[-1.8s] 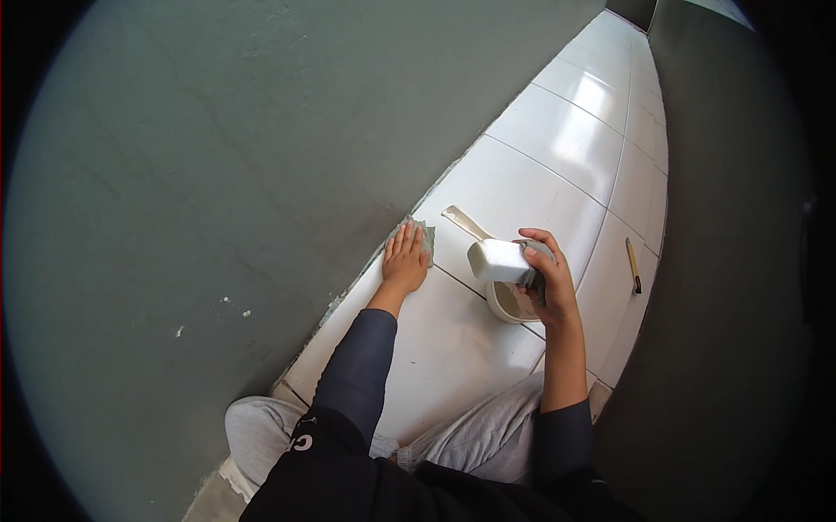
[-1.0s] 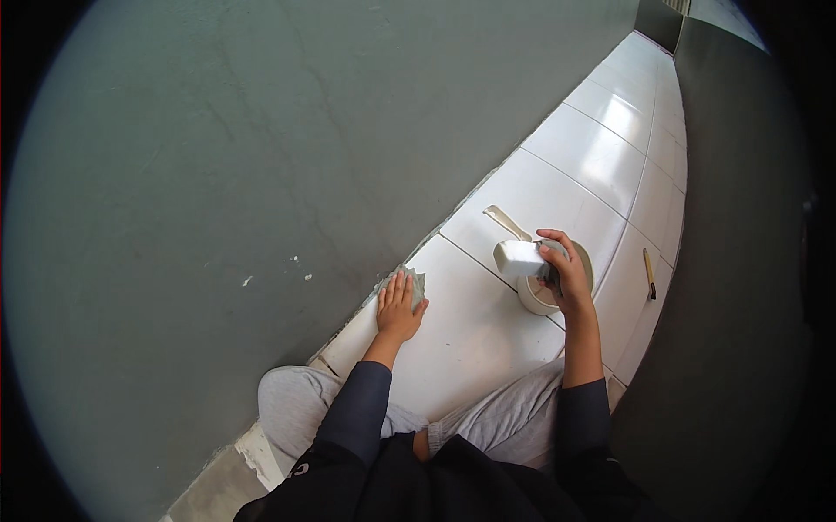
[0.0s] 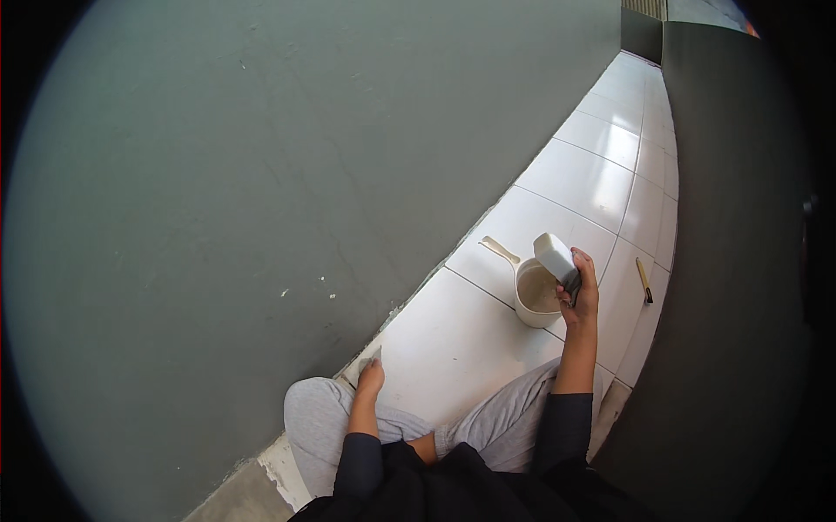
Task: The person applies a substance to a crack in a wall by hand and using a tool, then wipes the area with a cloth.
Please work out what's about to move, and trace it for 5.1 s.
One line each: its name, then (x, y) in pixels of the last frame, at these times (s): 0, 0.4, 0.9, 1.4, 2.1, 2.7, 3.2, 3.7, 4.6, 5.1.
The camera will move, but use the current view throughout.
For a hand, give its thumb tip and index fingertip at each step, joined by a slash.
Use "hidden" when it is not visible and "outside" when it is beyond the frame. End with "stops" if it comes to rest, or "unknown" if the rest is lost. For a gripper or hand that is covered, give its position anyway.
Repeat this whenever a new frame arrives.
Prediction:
gray-green cloth: (370, 360) (423, 322) (542, 276) (546, 279) (552, 294) (554, 297) (554, 291) (455, 286) (413, 325) (476, 365)
white block with gray wrap: (558, 261) (576, 261) (596, 264) (586, 262) (587, 263) (587, 262) (588, 261) (584, 259) (577, 263) (572, 262)
left hand: (376, 357)/(376, 362) (392, 307)/(420, 301) (534, 285)/(547, 268) (536, 283)/(545, 272) (557, 295)/(551, 288) (561, 292)/(544, 303) (562, 288)/(549, 292) (457, 268)/(460, 272) (419, 333)/(416, 313) (487, 383)/(486, 353)
right hand: (580, 254)/(573, 248) (597, 256)/(591, 253) (616, 262)/(612, 260) (605, 258)/(602, 259) (610, 259)/(605, 259) (609, 259)/(605, 258) (608, 258)/(605, 258) (606, 254)/(603, 254) (596, 255)/(596, 254) (592, 254)/(592, 253)

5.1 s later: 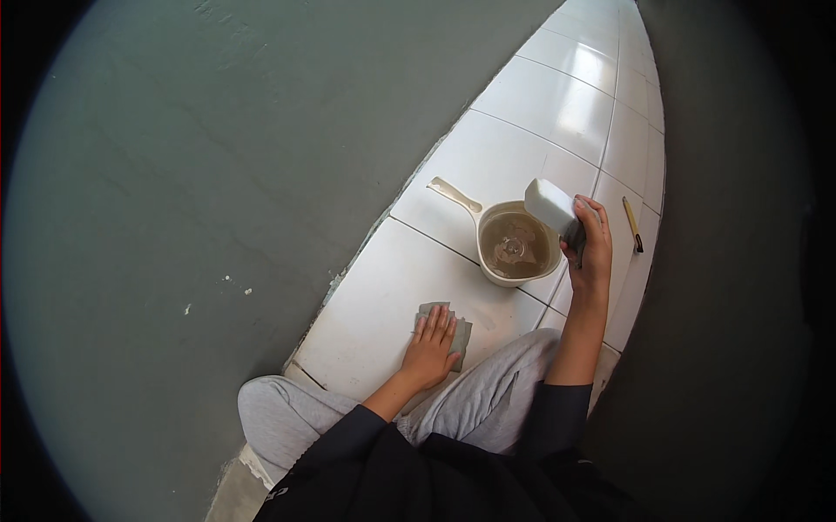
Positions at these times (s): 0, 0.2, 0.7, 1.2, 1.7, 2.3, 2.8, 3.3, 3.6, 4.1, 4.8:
gray-green cloth: (444, 331) (462, 329) (457, 276) (418, 233) (393, 258) (357, 320) (361, 317) (397, 332) (394, 334) (406, 336) (407, 335)
white block with gray wrap: (555, 211) (550, 210) (538, 219) (535, 221) (530, 219) (492, 227) (446, 276) (401, 225) (428, 245) (403, 226) (430, 248)
left hand: (459, 352)/(455, 316) (467, 352)/(472, 319) (469, 291)/(467, 261) (428, 242)/(418, 217) (396, 264)/(383, 239) (372, 329)/(339, 311) (367, 337)/(360, 334) (380, 329)/(388, 325) (387, 328)/(393, 322) (400, 333)/(405, 317) (400, 335)/(409, 317)
right hand: (582, 203)/(581, 199) (577, 201)/(576, 197) (563, 209)/(565, 204) (557, 212)/(558, 207) (553, 208)/(554, 205) (503, 214)/(508, 210) (446, 287)/(446, 262) (407, 238)/(401, 217) (435, 255)/(424, 230) (411, 238)/(404, 215) (438, 257)/(430, 232)

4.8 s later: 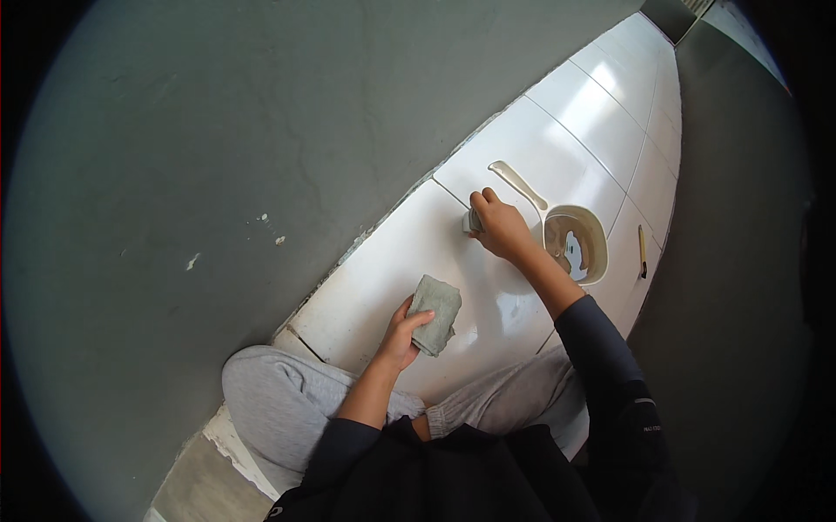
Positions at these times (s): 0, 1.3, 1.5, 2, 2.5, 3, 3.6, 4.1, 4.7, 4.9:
gray-green cloth: (435, 313) (428, 312) (432, 308) (430, 310) (421, 301) (416, 309) (392, 296) (351, 310) (346, 295) (343, 295)
white block with gray wrap: (472, 223) (466, 213) (489, 235) (432, 180) (492, 242) (454, 200) (463, 221) (437, 275) (420, 298) (441, 236)
left hand: (431, 313)/(435, 292) (424, 311)/(431, 291) (428, 308)/(435, 288) (424, 309)/(431, 289) (416, 300)/(423, 280) (412, 309)/(420, 288) (386, 296)/(386, 276) (351, 310)/(346, 289) (348, 292)/(345, 274) (345, 292)/(342, 276)
right hand: (476, 234)/(478, 207) (472, 225)/(470, 197) (493, 248)/(495, 221) (437, 193)/(437, 165) (491, 252)/(496, 227) (455, 214)/(456, 187) (463, 234)/(466, 211) (442, 282)/(445, 258) (424, 303)/(427, 279) (439, 249)/(447, 224)

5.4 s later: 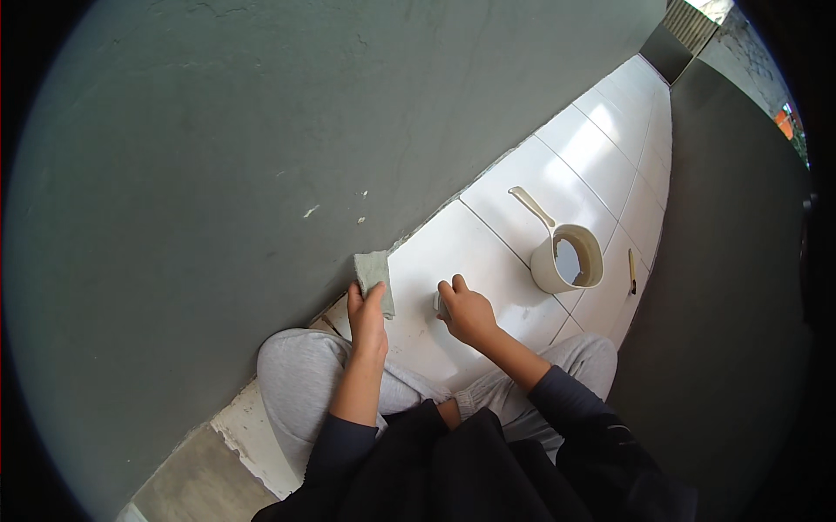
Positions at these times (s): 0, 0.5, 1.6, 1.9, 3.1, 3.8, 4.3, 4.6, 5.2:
gray-green cloth: (374, 282) (359, 274) (361, 291) (365, 300) stops
white block with gray wrap: (440, 304) (442, 255) (414, 255) (419, 250) (386, 270) (399, 253) (377, 273) (396, 252) (382, 266)
left hand: (380, 282)/(373, 270) (366, 287)/(356, 277) (346, 310)/(346, 292) (342, 312)/(358, 294) (354, 313)/(363, 312) stops
right hand: (444, 314)/(447, 290) (443, 266)/(446, 241) (416, 267)/(414, 240) (411, 260)/(413, 237) (390, 276)/(398, 255) (398, 264)/(407, 245) (381, 279)/(392, 257) (393, 266)/(405, 245) (383, 275)/(395, 252)

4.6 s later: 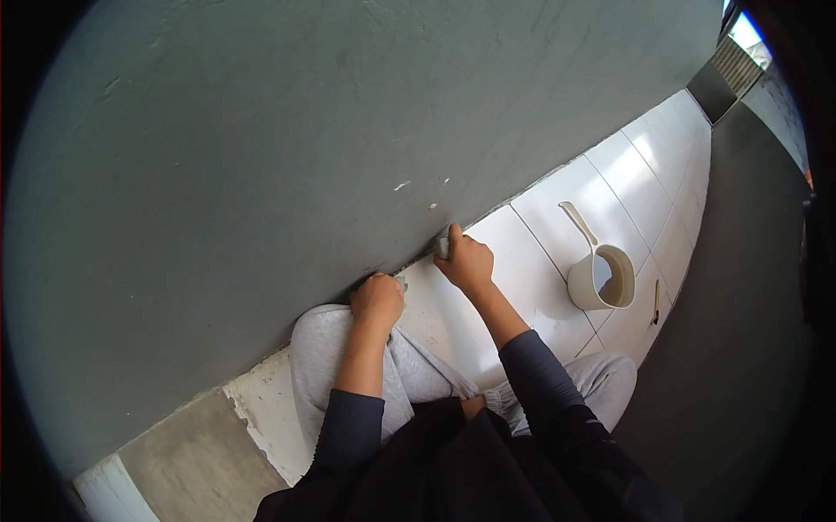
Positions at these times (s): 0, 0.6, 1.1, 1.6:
white block with gray wrap: (443, 247) (427, 258) (448, 245) (447, 245)

